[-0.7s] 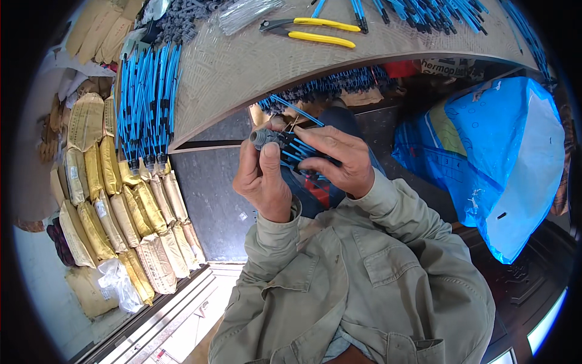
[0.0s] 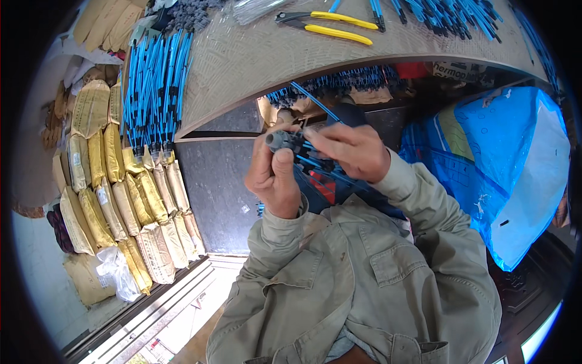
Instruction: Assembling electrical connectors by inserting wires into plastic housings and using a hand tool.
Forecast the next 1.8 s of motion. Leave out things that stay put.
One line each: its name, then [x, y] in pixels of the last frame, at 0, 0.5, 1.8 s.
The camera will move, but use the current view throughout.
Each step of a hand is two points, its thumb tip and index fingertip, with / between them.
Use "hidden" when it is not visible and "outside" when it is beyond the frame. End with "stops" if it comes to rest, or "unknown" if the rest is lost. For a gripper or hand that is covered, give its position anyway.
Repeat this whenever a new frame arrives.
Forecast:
grey plastic connector housing with blue wires: [295, 145] [294, 165] [310, 174]
left hand: [285, 148]/[285, 129] [295, 169]/[291, 141] [328, 165]/[311, 154]
right hand: [329, 148]/[308, 133] [331, 173]/[315, 157] [342, 173]/[341, 164]

